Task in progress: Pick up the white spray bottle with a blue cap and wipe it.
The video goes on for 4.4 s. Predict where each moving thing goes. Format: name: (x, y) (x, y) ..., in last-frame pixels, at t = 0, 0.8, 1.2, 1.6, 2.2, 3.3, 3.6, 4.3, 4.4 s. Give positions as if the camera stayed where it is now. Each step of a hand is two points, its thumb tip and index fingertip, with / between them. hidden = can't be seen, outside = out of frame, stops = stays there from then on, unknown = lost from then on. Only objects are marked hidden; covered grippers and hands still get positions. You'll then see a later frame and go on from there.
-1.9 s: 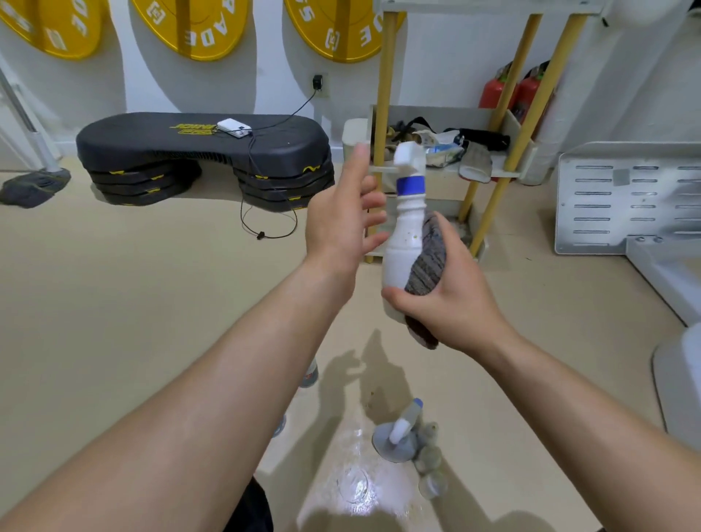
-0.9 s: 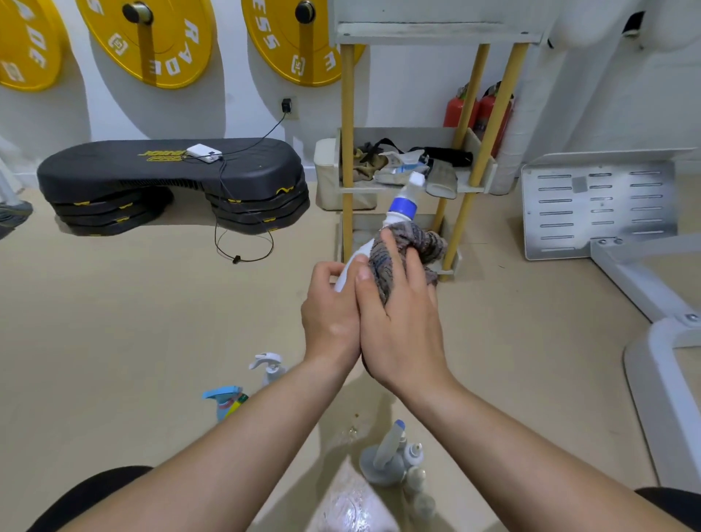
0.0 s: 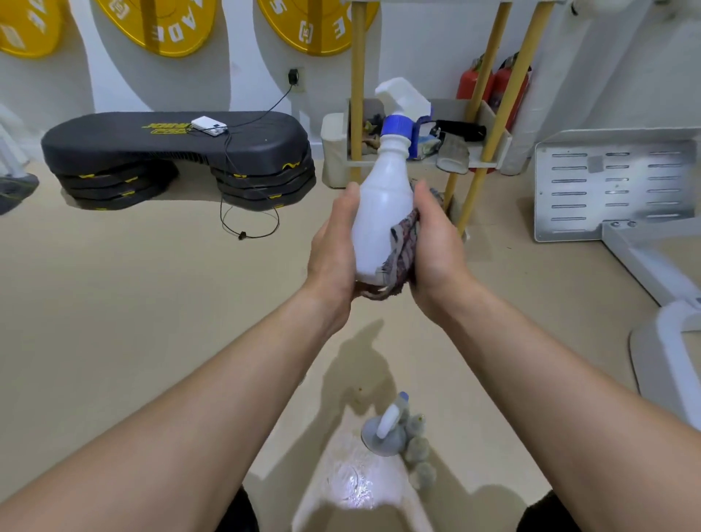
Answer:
white spray bottle with blue cap: (384, 200) (356, 226) (373, 215) (344, 225) (351, 227) (385, 262) (403, 286) (399, 287) (397, 269)
gray striped cloth: (401, 252) (375, 268) (371, 275) (363, 268) (364, 266) (424, 210) (434, 237) (449, 222) (446, 224)
left hand: (365, 184)/(383, 208) (348, 187)/(381, 219) (353, 192)/(366, 249) (351, 195)/(364, 220) (365, 192)/(369, 214) (415, 290)/(401, 258) (421, 319)/(407, 288) (416, 316)/(403, 283) (420, 297)/(402, 259)
right hand: (410, 184)/(376, 204) (388, 203)/(379, 212) (388, 212)/(368, 219) (369, 203)/(342, 221) (367, 199)/(344, 206) (454, 146)/(428, 148) (449, 154)/(461, 213) (490, 145)/(443, 192) (476, 160)/(424, 193)

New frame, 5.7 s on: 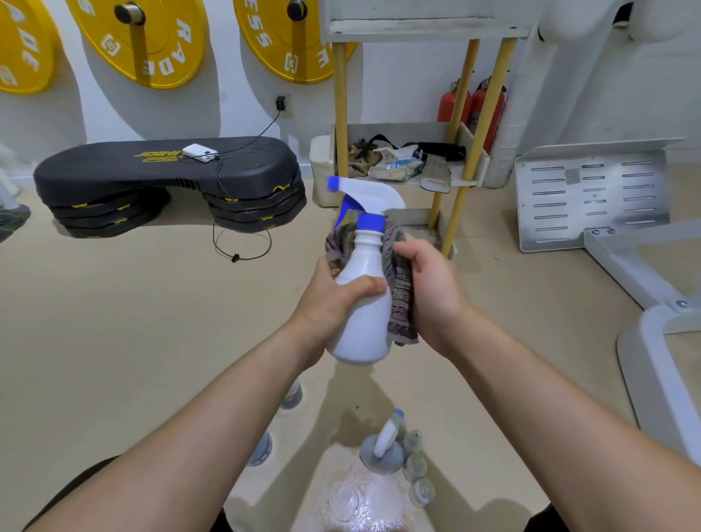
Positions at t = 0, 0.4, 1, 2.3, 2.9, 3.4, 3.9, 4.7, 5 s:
white spray bottle with blue cap: (365, 274) (376, 281) (367, 297) (351, 255) (355, 261) (358, 248) (366, 260) (367, 256) (349, 254)
gray striped cloth: (399, 280) (409, 285) (408, 306) (373, 332) (377, 336) (378, 352) (376, 337) (376, 342) (385, 329)
left hand: (384, 285)/(358, 260) (389, 297)/(378, 267) (374, 303)/(396, 308) (359, 237)/(347, 239) (359, 238)/(353, 244) (371, 260)/(372, 242) (380, 242)/(368, 243) (375, 241)/(373, 237) (355, 235)/(350, 235)
right hand: (390, 248)/(365, 252) (397, 248)/(376, 243) (372, 263)/(368, 250) (399, 265)/(360, 272) (403, 251)/(374, 269) (404, 260)/(360, 309) (416, 255)/(369, 279) (423, 253)/(370, 291) (421, 248)/(369, 294)

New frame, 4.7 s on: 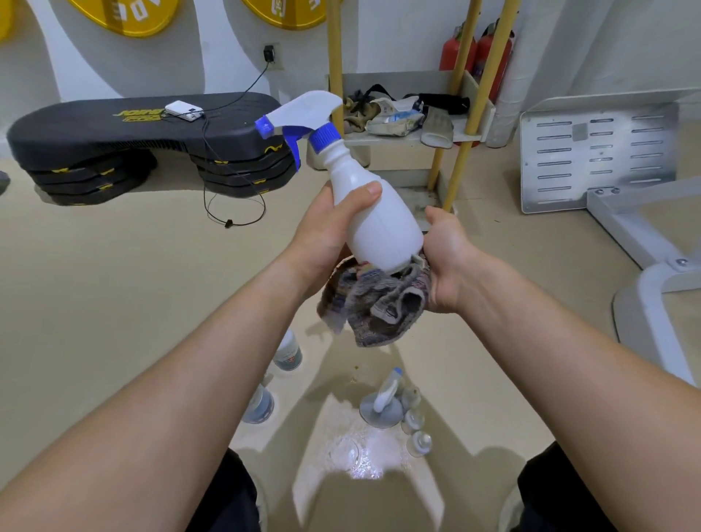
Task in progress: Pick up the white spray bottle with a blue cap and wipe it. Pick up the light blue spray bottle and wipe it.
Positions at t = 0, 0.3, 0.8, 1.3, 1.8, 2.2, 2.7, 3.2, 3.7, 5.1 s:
white spray bottle with blue cap: (367, 206) (347, 206) (357, 232) (310, 249) (256, 351) (260, 397) (288, 373) (282, 370) (287, 386) (287, 386)
gray striped cloth: (376, 299) (385, 286) (386, 296) (345, 339) (312, 425) (300, 453) (314, 408) (309, 409) (334, 467) (392, 424)
light blue spray bottle: (382, 404) (382, 404) (382, 404) (382, 404) (382, 404) (382, 404) (382, 404) (382, 404) (382, 404) (336, 334)
left hand: (375, 189)/(372, 187) (354, 185)/(347, 187) (356, 206)/(357, 224) (336, 250)/(309, 243) (287, 358)/(260, 338) (281, 389)/(271, 391) (296, 371)/(288, 366) (292, 376)/(267, 369) (313, 427)/(308, 422) (330, 300)/(322, 298)
right hand: (426, 205)/(369, 247) (424, 199)/(369, 250) (418, 207)/(382, 227) (334, 282)/(325, 291) (278, 367)/(286, 383) (294, 426)/(288, 427) (313, 393)/(309, 395) (307, 396)/(293, 394) (326, 431)/(323, 446) (392, 381)/(383, 397)

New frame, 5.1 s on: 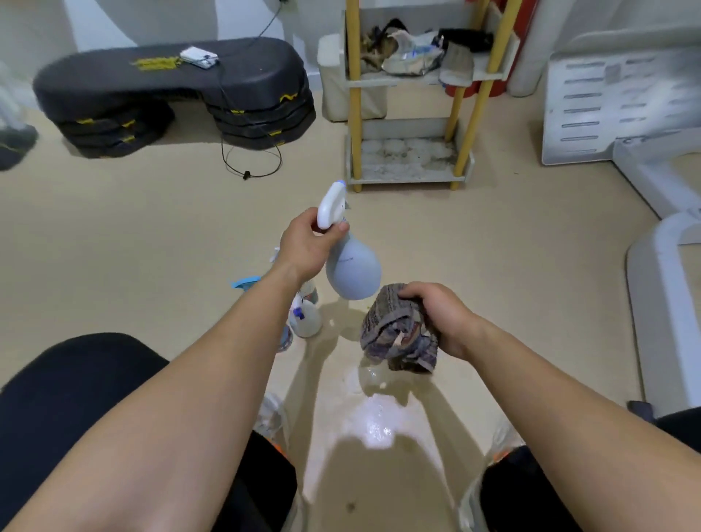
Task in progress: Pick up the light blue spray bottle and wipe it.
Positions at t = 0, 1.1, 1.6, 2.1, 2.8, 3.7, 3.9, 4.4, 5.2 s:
gray striped cloth: (399, 329) (412, 182) (377, 129) (365, 136) (381, 138) (400, 164) (402, 126) (407, 100) (390, 132)
light blue spray bottle: (349, 258) (341, 190) (358, 205) (350, 206) (350, 176) (371, 184) (369, 181) (376, 176) (357, 182)
left hand: (344, 221)/(337, 222) (301, 119)/(331, 125) (331, 116)/(367, 135) (312, 107)/(354, 124) (306, 91)/(352, 108) (396, 128)/(389, 130) (389, 132)/(386, 127) (371, 98)/(364, 138) (371, 116)/(362, 142)
right hand: (400, 294)/(391, 306) (429, 141)/(412, 135) (357, 166)/(348, 138) (346, 194)/(334, 151) (322, 217)/(354, 125) (382, 117)/(359, 110) (381, 128)/(374, 106) (384, 135)/(382, 93) (369, 159)/(370, 117)

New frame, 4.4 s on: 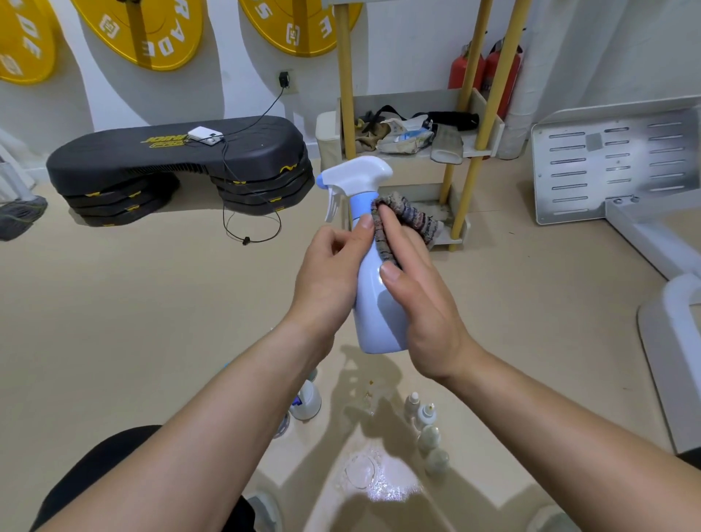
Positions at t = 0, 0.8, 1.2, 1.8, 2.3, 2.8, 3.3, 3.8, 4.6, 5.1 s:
gray striped cloth: (403, 222) (387, 248) (401, 246) (401, 221) (402, 235) (402, 251) (409, 283) (402, 229) (390, 270) (395, 227)
light blue spray bottle: (375, 280) (354, 281) (379, 286) (362, 260) (367, 250) (359, 249) (367, 255) (374, 283) (351, 267) (359, 257)
left hand: (366, 213)/(361, 248) (367, 228)/(358, 246) (375, 259)/(394, 248) (397, 258)/(384, 248) (390, 260)/(378, 252) (388, 256)/(375, 239) (363, 234)/(359, 232) (389, 228)/(399, 243) (367, 242)/(347, 235) (386, 258)/(380, 217)
right hand: (381, 263)/(378, 209) (366, 281)/(366, 227) (381, 263)/(385, 214) (398, 256)/(377, 220) (401, 257)/(371, 228) (396, 262)/(381, 224) (416, 235)/(375, 225) (376, 258)/(368, 219) (403, 247)/(393, 210) (378, 280)/(370, 236)

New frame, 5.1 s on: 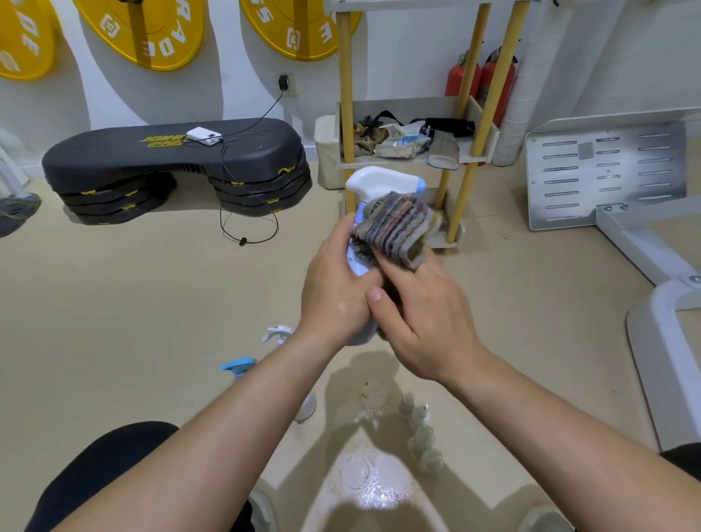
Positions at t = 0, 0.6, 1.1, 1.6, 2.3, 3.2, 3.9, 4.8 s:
gray striped cloth: (394, 228) (415, 243) (440, 275) (463, 300) (422, 234) (438, 287) (384, 253) (391, 337)
light blue spray bottle: (359, 258) (349, 257) (397, 296) (388, 301) (385, 309) (373, 296) (351, 272) (355, 264)
left hand: (386, 259)/(380, 219) (374, 249)/(358, 219) (419, 300)/(432, 273) (410, 304)/(421, 275) (404, 322)/(410, 303) (396, 286)/(394, 281) (344, 234)/(368, 251) (352, 231)/(351, 238)
right hand: (377, 279)/(370, 237) (434, 241)/(433, 199) (479, 194)/(439, 199) (446, 230)/(448, 223) (422, 262)/(422, 238) (446, 216)/(430, 212) (383, 290)/(363, 256) (404, 261)/(383, 262)

